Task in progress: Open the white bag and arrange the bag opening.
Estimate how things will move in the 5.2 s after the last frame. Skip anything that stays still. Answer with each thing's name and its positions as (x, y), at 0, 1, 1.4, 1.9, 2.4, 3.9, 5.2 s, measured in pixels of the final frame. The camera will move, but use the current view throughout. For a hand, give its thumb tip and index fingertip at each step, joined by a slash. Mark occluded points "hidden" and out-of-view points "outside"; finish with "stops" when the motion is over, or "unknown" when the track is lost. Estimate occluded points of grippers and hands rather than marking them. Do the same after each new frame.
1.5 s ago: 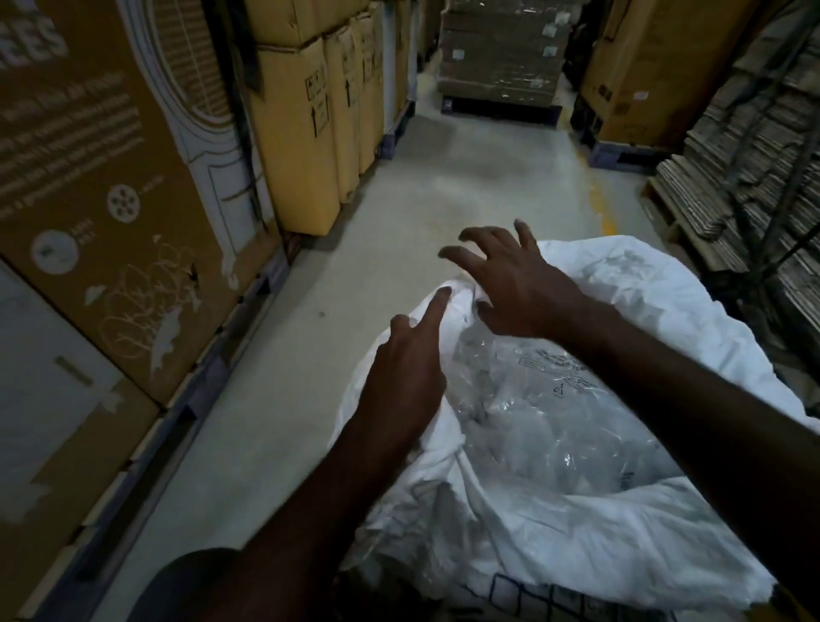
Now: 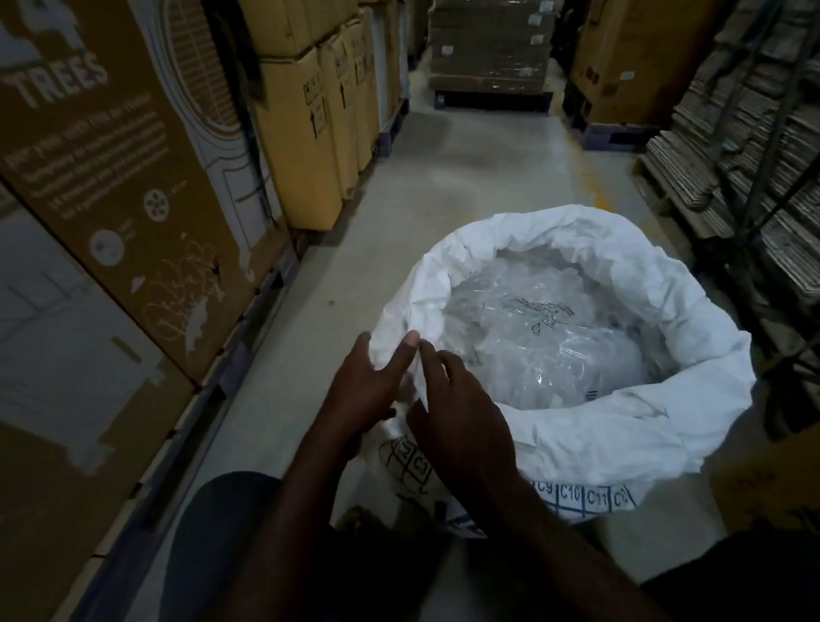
left hand: (419, 331)/(377, 330) (383, 285)/(408, 290) (414, 343)/(408, 333) (365, 325)/(385, 346) (438, 404)/(457, 339) (437, 348)/(455, 330) (422, 362)/(416, 331)
right hand: (422, 409)/(435, 346) (404, 389)/(420, 350) (412, 397)/(427, 363) (411, 421)/(435, 347) (478, 382)/(473, 342) (500, 365)/(484, 333) (475, 398)/(468, 374)

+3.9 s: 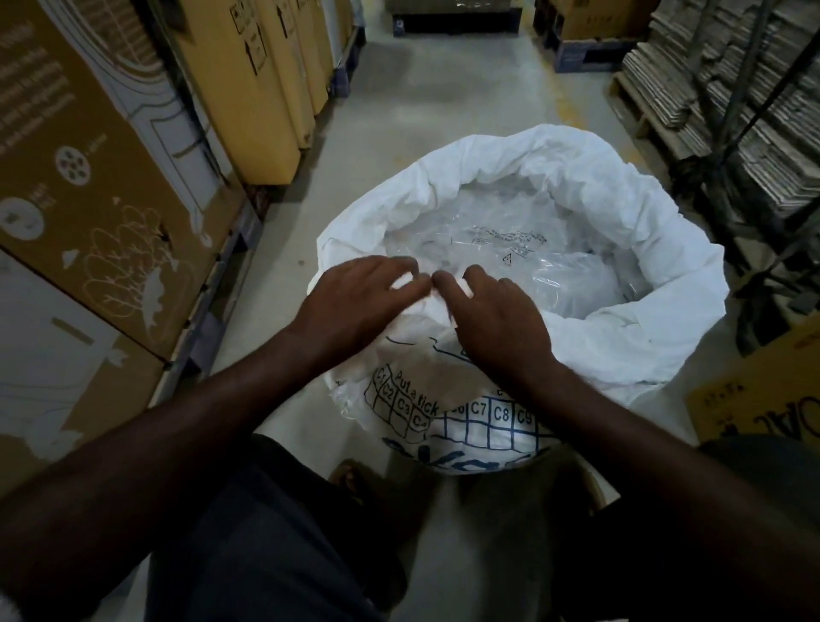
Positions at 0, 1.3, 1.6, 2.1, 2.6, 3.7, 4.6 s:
white woven sack filled with clear plastic: (519, 295) (513, 295) (507, 294) (512, 295) (500, 297) (515, 296) (504, 297)
left hand: (398, 295)/(416, 273) (386, 311)/(377, 279) (414, 369)/(441, 309) (429, 383)/(443, 321) (425, 367)/(439, 341) (543, 418)/(518, 360) (534, 386)/(537, 366)
right hand: (467, 305)/(448, 273) (444, 343)/(434, 319) (451, 355)/(435, 338) (477, 356)/(466, 344) (471, 405)/(459, 325) (560, 376)/(540, 346) (587, 394)/(555, 338)

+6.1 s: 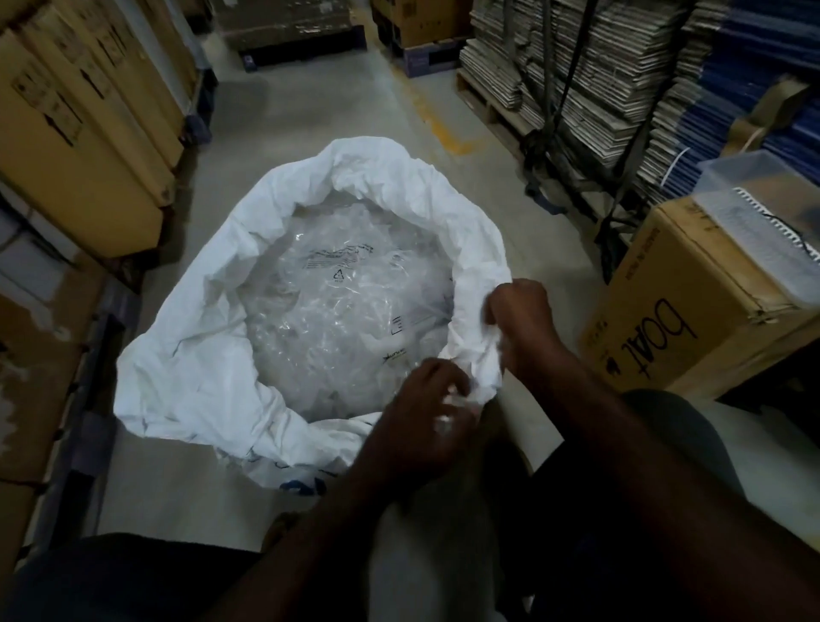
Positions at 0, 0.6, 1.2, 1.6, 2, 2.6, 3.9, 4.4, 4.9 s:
white woven sack filled with clear plastic: (327, 314) (338, 336) (350, 328) (353, 312) (345, 324) (353, 325) (337, 338) (338, 330) (347, 327)
left hand: (473, 404)/(466, 392) (487, 284)/(482, 283) (488, 274)/(498, 261) (496, 265)/(510, 235) (472, 234)/(474, 235) (458, 216)/(465, 190) (369, 210)/(365, 180) (299, 210)/(333, 188) (297, 223)/(304, 192)
right hand: (494, 314)/(487, 305) (504, 277)/(523, 284) (473, 267)/(495, 281) (501, 308)/(501, 311) (504, 312)/(503, 308) (444, 236)/(457, 213) (408, 209)/(414, 216) (386, 215)/(378, 174) (345, 231)/(329, 209)

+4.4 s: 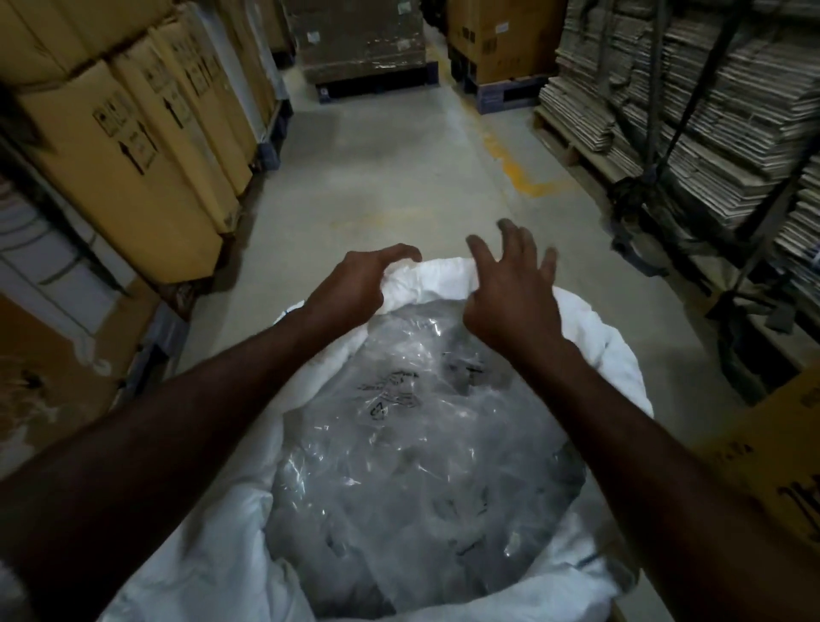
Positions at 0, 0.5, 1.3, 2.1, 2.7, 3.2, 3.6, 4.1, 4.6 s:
white woven sack filled with clear plastic: (404, 449) (416, 445) (430, 437) (424, 466) (413, 486) (421, 479) (422, 486) (420, 471) (414, 474)
left hand: (371, 282)/(416, 257) (367, 302)/(381, 262) (293, 291)/(302, 264) (245, 416)/(232, 340) (184, 377)/(240, 368) (209, 388)/(231, 383) (219, 392)/(187, 379) (218, 417)/(228, 434) (245, 510)/(164, 468)
right hand: (483, 299)/(476, 245) (424, 310)/(406, 280) (398, 283)/(383, 241) (321, 318)/(333, 296) (293, 369)/(256, 345) (289, 371)/(248, 338) (258, 381)/(262, 386) (287, 389)/(205, 369) (243, 415)/(240, 411)

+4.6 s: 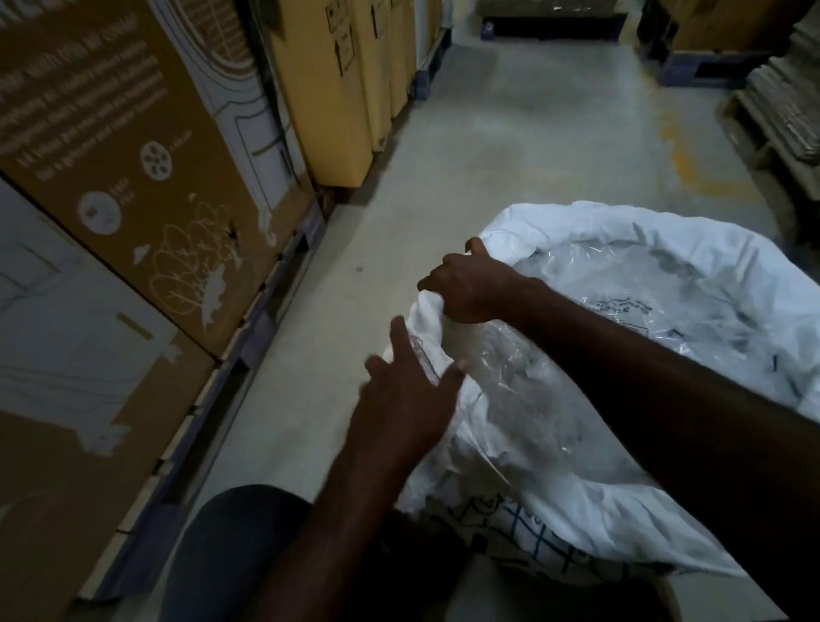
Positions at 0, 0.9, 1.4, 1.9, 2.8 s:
white woven sack filled with clear plastic: (602, 391) (628, 381) (632, 384) (648, 389) (635, 396)
left hand: (463, 367)/(399, 316) (410, 290)/(443, 278) (460, 340)/(466, 353) (405, 303)/(474, 342) (464, 417)/(490, 385)
right hand: (446, 301)/(435, 298) (460, 421)/(472, 336) (478, 409)/(477, 346) (468, 456)/(476, 349) (541, 468)/(529, 414)

